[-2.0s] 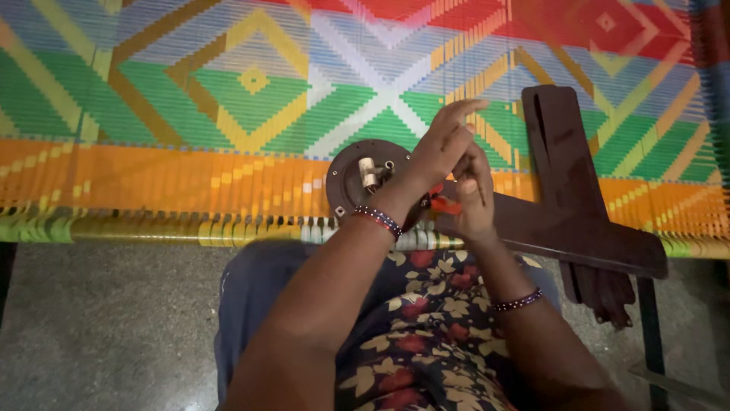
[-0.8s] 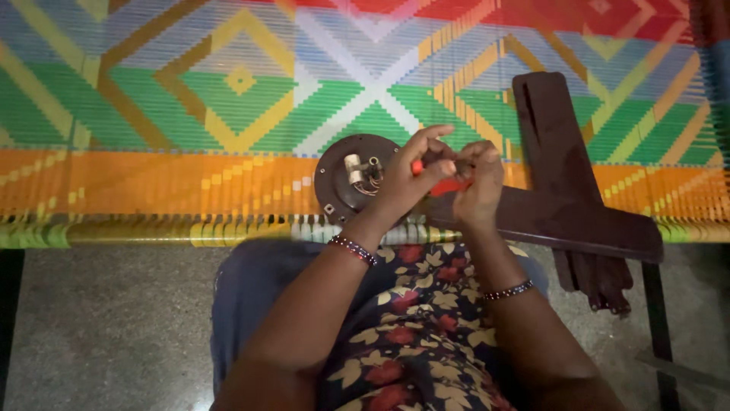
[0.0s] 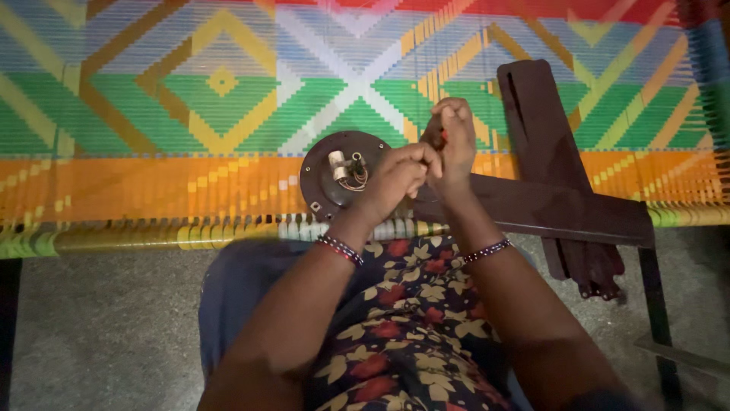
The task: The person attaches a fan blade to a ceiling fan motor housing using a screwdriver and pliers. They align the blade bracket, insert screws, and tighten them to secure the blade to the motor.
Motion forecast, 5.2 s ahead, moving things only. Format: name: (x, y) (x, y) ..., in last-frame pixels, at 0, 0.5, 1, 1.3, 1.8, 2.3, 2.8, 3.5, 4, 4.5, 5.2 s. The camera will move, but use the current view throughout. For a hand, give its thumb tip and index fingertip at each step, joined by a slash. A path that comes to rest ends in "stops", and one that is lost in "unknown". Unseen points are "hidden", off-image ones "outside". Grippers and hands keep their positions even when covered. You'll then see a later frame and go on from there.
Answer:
round brown fan motor housing: (344, 175) (344, 175) (344, 175) (344, 175) (344, 175) (344, 175) (344, 175) (344, 175) (344, 175) (344, 175) (362, 180)
red-handled pliers: (441, 139) (435, 160) (429, 180) (429, 178) (428, 179) (428, 181) (427, 182) (436, 159) (441, 166) (448, 150) (454, 163)
left hand: (420, 172)/(433, 176) (420, 156)/(425, 158) (417, 154)/(427, 152) (424, 151)/(430, 150) (423, 150)/(431, 147) (421, 152)/(429, 147) (423, 149)/(430, 142) (421, 156)/(454, 126) (455, 147)/(471, 139) (441, 133)/(464, 133) (318, 145)/(310, 130)
right hand: (450, 112)/(435, 115) (445, 137)/(432, 146) (477, 137)/(455, 151) (480, 134)/(456, 146) (466, 136)/(443, 144) (470, 135)/(448, 143) (467, 137)/(445, 145) (399, 186)/(458, 120) (404, 178)/(473, 137) (402, 194)/(450, 125) (455, 162)/(494, 108)

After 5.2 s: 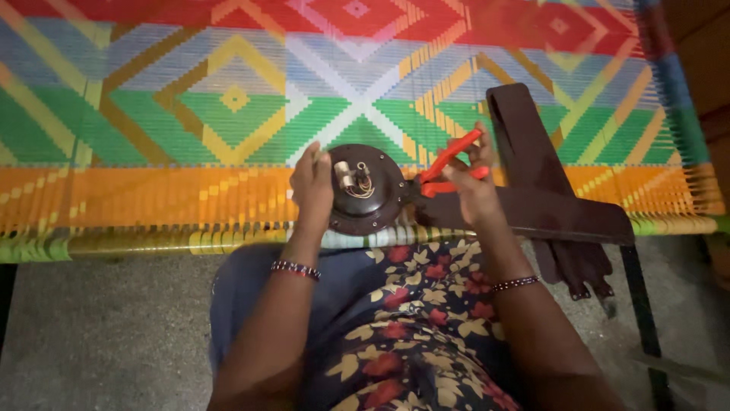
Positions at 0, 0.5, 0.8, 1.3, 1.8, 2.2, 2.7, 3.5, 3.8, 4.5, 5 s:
round brown fan motor housing: (363, 190) (356, 189) (356, 190) (356, 191) (356, 190) (359, 192) (366, 197) (376, 222) stops
single brown fan blade: (530, 216) (530, 216) (530, 216) (530, 216) (530, 216) (530, 216) (530, 216) (519, 185) (519, 183) (524, 192) (525, 192)
red-handled pliers: (447, 170) (436, 170) (442, 171) (446, 183) (413, 195) (416, 188) (419, 175) (494, 221) (487, 228) (466, 248) (474, 228)
left hand: (325, 155)/(317, 143) (324, 167)/(319, 159) (317, 166)/(313, 157) (316, 175)/(311, 166) (316, 175)/(314, 169) (319, 178)/(319, 170) (324, 162)/(317, 182) (332, 199)/(325, 210) stops
right hand: (448, 168)/(480, 122) (488, 158)/(489, 139) (491, 168)/(500, 140) (479, 200)/(503, 180) (443, 231)/(455, 223) (427, 225)/(447, 211) (413, 213)/(451, 177) (479, 267)/(505, 219) (469, 269)/(491, 222) (465, 284)/(468, 235) (464, 266)/(473, 213)

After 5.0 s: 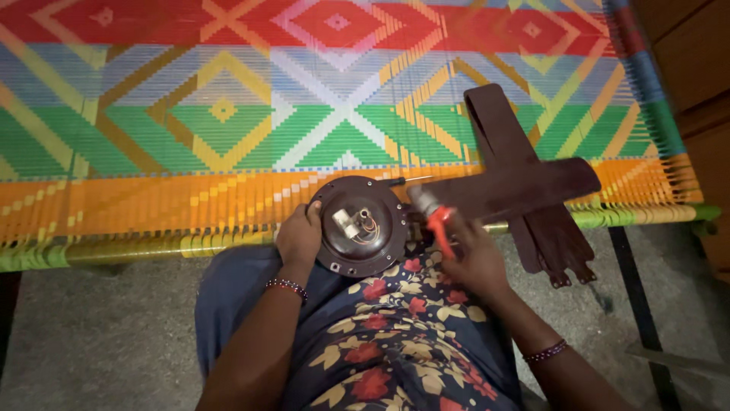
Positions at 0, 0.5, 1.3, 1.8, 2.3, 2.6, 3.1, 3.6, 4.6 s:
single brown fan blade: (506, 192) (515, 193) (524, 215) (526, 213) (518, 212) (514, 215) (515, 221) stops
red-handled pliers: (437, 220) (465, 197) (464, 157) (448, 134) (449, 142) stops
black-handled screwdriver: (401, 180) (401, 180) (401, 180) (401, 180) (392, 181) (437, 148) (438, 189) (418, 192) (406, 204)
left hand: (316, 202)/(310, 211) (316, 201)/(310, 212) (323, 200)/(316, 205) (322, 197)/(316, 199) stops
right hand: (444, 263)/(450, 212) (451, 239)/(486, 195) (462, 190)/(480, 152) (454, 163)/(459, 130) (391, 186)/(395, 178) (441, 151)/(452, 120) (443, 195)/(451, 168) (434, 178)/(423, 173) (428, 161)/(421, 183)

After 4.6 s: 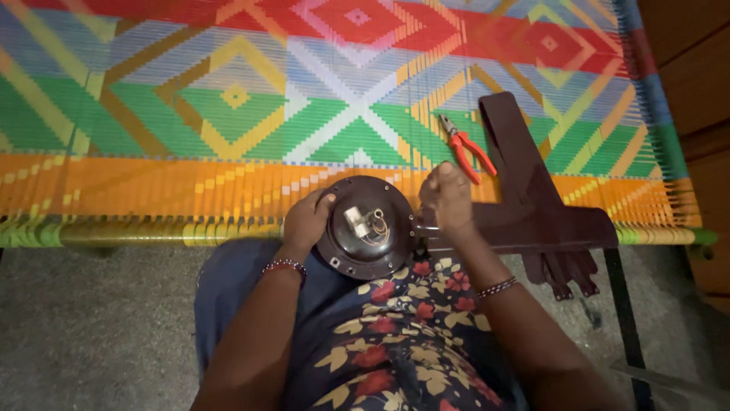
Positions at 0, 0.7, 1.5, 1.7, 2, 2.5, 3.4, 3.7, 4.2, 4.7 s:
single brown fan blade: (522, 227) (518, 221) (523, 229) (524, 225) (521, 227) (517, 224) (509, 221) (510, 223) (502, 219) (500, 215)
black-handled screwdriver: (427, 205) (436, 202) (442, 228) (441, 227) (437, 229) (430, 219) (422, 229) (428, 232) (435, 245) (423, 240)
left hand: (331, 196)/(327, 192) (326, 194)/(330, 186) (325, 198)/(330, 192) (325, 198)/(333, 193) (324, 199)/(331, 196) (324, 195)/(327, 192) (330, 194)/(333, 195) (330, 194)/(333, 194) (335, 195)/(341, 190) (337, 195)/(345, 188)
right hand: (449, 162)/(438, 184) (466, 163)/(460, 188) (488, 197)/(473, 223) (485, 201)/(470, 227) (458, 206)/(458, 230) (466, 176)/(457, 185) (440, 203)/(425, 221) (424, 218)/(434, 215) (436, 254)/(437, 249) (448, 258)/(430, 237)

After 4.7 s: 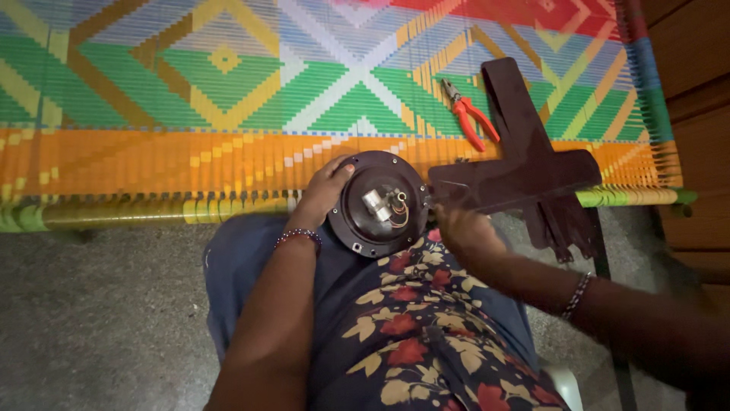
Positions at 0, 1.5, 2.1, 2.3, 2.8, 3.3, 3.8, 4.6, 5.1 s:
round brown fan motor housing: (379, 204) (380, 205) (380, 206) (380, 204) (379, 205) (380, 205) (380, 212) (381, 214) (400, 205)
single brown fan blade: (517, 180) (517, 174) (518, 172) (520, 168) (515, 170) (521, 174) (519, 164) (511, 159) (547, 64)
black-handled screwdriver: (437, 209) (439, 211) (443, 218) (444, 215) (438, 211) (439, 226) (455, 230) (489, 201) (535, 136)
left hand: (351, 166)/(357, 159) (354, 169)/(357, 164) (354, 168)/(360, 164) (353, 169)/(356, 166) (355, 169)/(358, 165) (354, 170)/(360, 163) (354, 173)/(356, 169) (348, 174)/(351, 173) (362, 174)/(365, 167)
right hand: (464, 225)/(445, 205) (455, 237)/(452, 225) (450, 230)/(443, 217) (451, 222)/(437, 205) (458, 233)/(446, 205) (443, 242)/(429, 222) (457, 237)/(456, 232) (482, 195)/(485, 204) (509, 136)/(514, 143)

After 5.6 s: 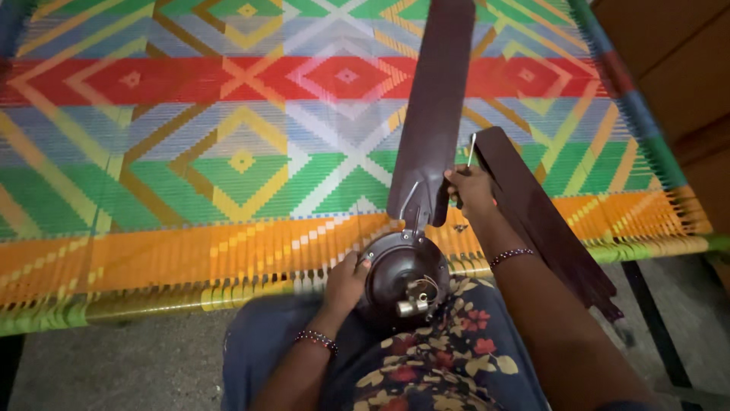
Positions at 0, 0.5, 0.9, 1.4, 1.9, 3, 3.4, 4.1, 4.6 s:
round brown fan motor housing: (401, 281) (402, 288) (401, 305) (396, 312) (392, 311) (388, 284) (389, 281) (379, 296) (381, 299)
single brown fan blade: (433, 108) (377, 128) (351, 145) (378, 168) (391, 173) (405, 153) (394, 155) (379, 159) (378, 157)
black-handled screwdriver: (469, 162) (427, 167) (409, 182) (423, 193) (433, 199) (443, 243) (436, 239) (415, 254) (393, 247)
left hand: (368, 261)/(360, 258) (364, 254)/(363, 251) (374, 258)/(372, 253) (380, 269)/(379, 258) (347, 269)/(344, 277) (348, 251)/(342, 263) (351, 255)/(341, 265) (359, 250)/(366, 244) (362, 254)/(373, 241)
right hand: (446, 172)/(453, 171) (412, 179)/(414, 170) (395, 192)/(394, 183) (412, 207)/(410, 199) (417, 210)/(419, 204) (433, 254)/(429, 252) (432, 249)/(435, 247) (422, 262)/(416, 248) (409, 257)/(397, 247)

